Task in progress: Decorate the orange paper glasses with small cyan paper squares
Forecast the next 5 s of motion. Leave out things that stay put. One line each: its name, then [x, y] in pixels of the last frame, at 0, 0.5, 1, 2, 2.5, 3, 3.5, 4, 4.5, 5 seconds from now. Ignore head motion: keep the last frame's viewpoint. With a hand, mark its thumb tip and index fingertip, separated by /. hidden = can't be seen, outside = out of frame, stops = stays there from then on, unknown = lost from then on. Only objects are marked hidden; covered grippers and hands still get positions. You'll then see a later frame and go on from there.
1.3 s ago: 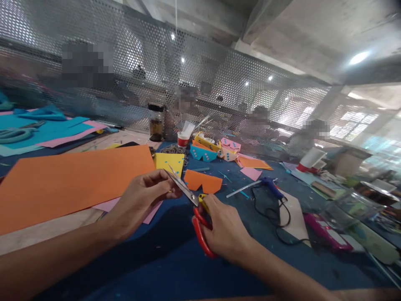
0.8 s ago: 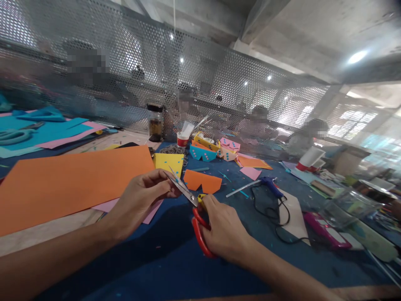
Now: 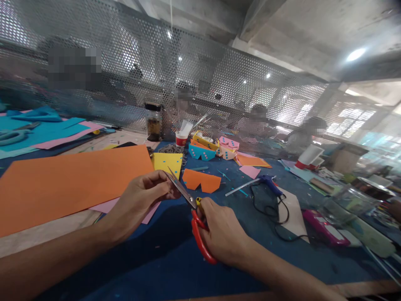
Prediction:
red and yellow handled scissors: [196, 210] [196, 210] [197, 210] [196, 211] [197, 211] [198, 210] [202, 195] [195, 211] [201, 223] [201, 223]
bunch of small cyan paper squares: hidden hidden hidden hidden hidden hidden [181, 184] [184, 193] [190, 208] [191, 209]
left hand: [177, 182]/[175, 184] [177, 183]/[176, 185] [177, 182]/[177, 184] [177, 183]/[175, 184] [178, 183]/[176, 185] [179, 183]/[175, 188] [182, 186]/[179, 188] [185, 194]/[182, 199] [190, 210]/[188, 214] [192, 215]/[191, 218]
right hand: [199, 222]/[200, 219] [201, 222]/[201, 220] [201, 220]/[202, 220] [201, 223]/[202, 221] [201, 221]/[201, 220] [202, 219]/[202, 220] [199, 204]/[207, 202] [197, 222]/[201, 210] [192, 211]/[191, 208] [195, 216]/[194, 217]

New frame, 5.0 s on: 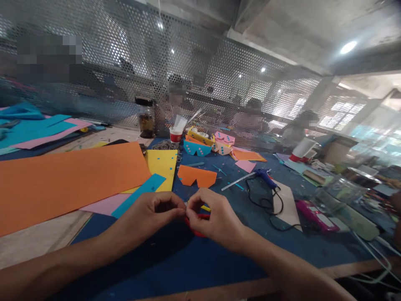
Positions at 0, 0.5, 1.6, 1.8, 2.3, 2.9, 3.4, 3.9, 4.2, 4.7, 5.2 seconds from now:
red and yellow handled scissors: [198, 217] [198, 217] [198, 217] [198, 217] [198, 217] [198, 217] [198, 217] [198, 217] [198, 217] [189, 211] [190, 204]
bunch of small cyan paper squares: [186, 205] [186, 203] [184, 206] [186, 208] [183, 206] [188, 205] [186, 206] [186, 209] [186, 209] [180, 199] [164, 180]
left hand: [187, 210]/[187, 214] [190, 209]/[184, 210] [182, 215]/[183, 216] [187, 213]/[186, 214] [189, 211]/[181, 212] [190, 208]/[185, 206] [192, 211]/[182, 212] [190, 213]/[182, 215] [190, 210]/[185, 214] [179, 197]/[177, 202] [165, 177]/[162, 184]
right hand: [191, 212]/[189, 212] [189, 202]/[190, 204] [189, 212]/[187, 212] [189, 209]/[188, 209] [186, 207]/[187, 205] [191, 205]/[191, 205] [189, 208]/[189, 209] [188, 211]/[189, 212] [188, 208]/[190, 211] [193, 211]/[197, 205] [199, 215]/[202, 205]

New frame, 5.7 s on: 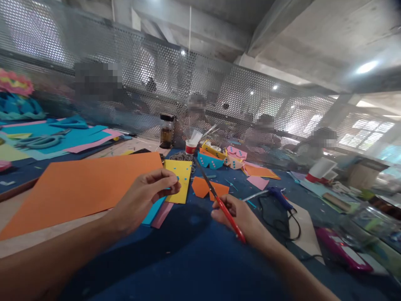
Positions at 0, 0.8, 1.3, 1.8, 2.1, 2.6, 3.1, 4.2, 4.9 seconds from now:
red and yellow handled scissors: [218, 201] [203, 220] stops
bunch of small cyan paper squares: [177, 178] [186, 192] stops
left hand: [178, 179]/[174, 184] [185, 188]/[182, 194] stops
right hand: [209, 216]/[215, 211] [198, 237]/[204, 239] [198, 236]/[205, 236] [199, 236]/[206, 236] [201, 238]/[207, 236] [201, 237]/[206, 235] [201, 237]/[207, 236] [203, 238]/[207, 237] [205, 239]/[208, 239]

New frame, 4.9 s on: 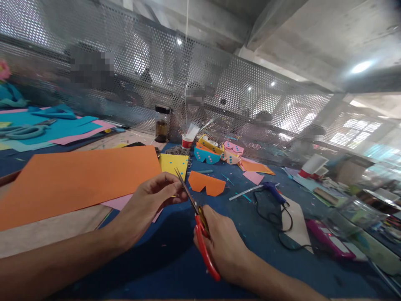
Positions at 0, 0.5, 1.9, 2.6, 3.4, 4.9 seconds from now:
red and yellow handled scissors: [197, 215] [197, 214] [232, 180] [231, 186] [234, 190] [234, 190]
bunch of small cyan paper squares: [184, 187] [183, 188] [189, 195] [190, 200] [192, 204] [191, 216]
left hand: [184, 184]/[181, 188] [183, 183]/[181, 190] [191, 196]/[188, 196] [191, 203]/[190, 200] [195, 205]/[191, 205] [191, 209]/[192, 209]
right hand: [201, 232]/[204, 232] [201, 231]/[205, 233] [234, 185]/[239, 185] [233, 189]/[239, 189] [200, 202]/[197, 199] [204, 202]/[200, 202]

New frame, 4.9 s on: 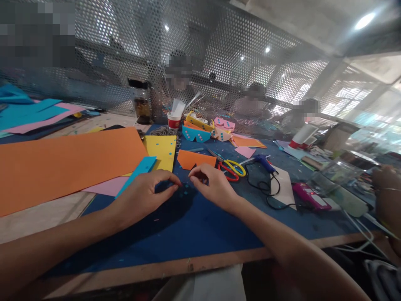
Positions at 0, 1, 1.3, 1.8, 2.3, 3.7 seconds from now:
left hand: [179, 186]/[182, 186] [172, 174]/[177, 168] [170, 172]/[176, 167] [170, 171]/[174, 165] [170, 170]/[172, 163] [171, 170]/[173, 167]
right hand: [193, 178]/[189, 179] [214, 160]/[211, 159] [225, 153]/[223, 153] [230, 151]/[228, 152] [239, 150]/[242, 148] [232, 154]/[237, 154]

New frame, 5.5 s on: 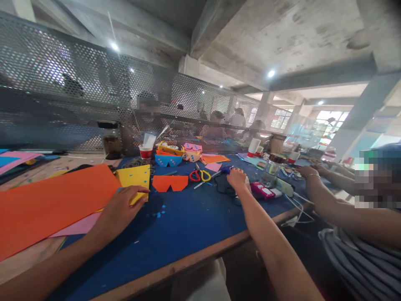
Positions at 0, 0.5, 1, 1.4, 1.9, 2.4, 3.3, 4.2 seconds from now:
blue hot glue gun: [226, 170] [227, 171] [233, 162] [235, 156] [240, 146] [221, 145] [185, 168] [182, 176]
left hand: [147, 196]/[149, 194] [146, 196]/[148, 193] [145, 195]/[148, 193] [147, 195]/[148, 193] [147, 195]/[148, 193] [145, 194]/[148, 193] [143, 183]/[143, 184] [173, 184]/[176, 183]
right hand: [229, 175]/[233, 170] [230, 174]/[234, 170] [233, 166]/[237, 163] [239, 163]/[241, 159] [242, 156]/[244, 153] [224, 151]/[222, 154] [181, 183]/[179, 180] [174, 193]/[177, 187]

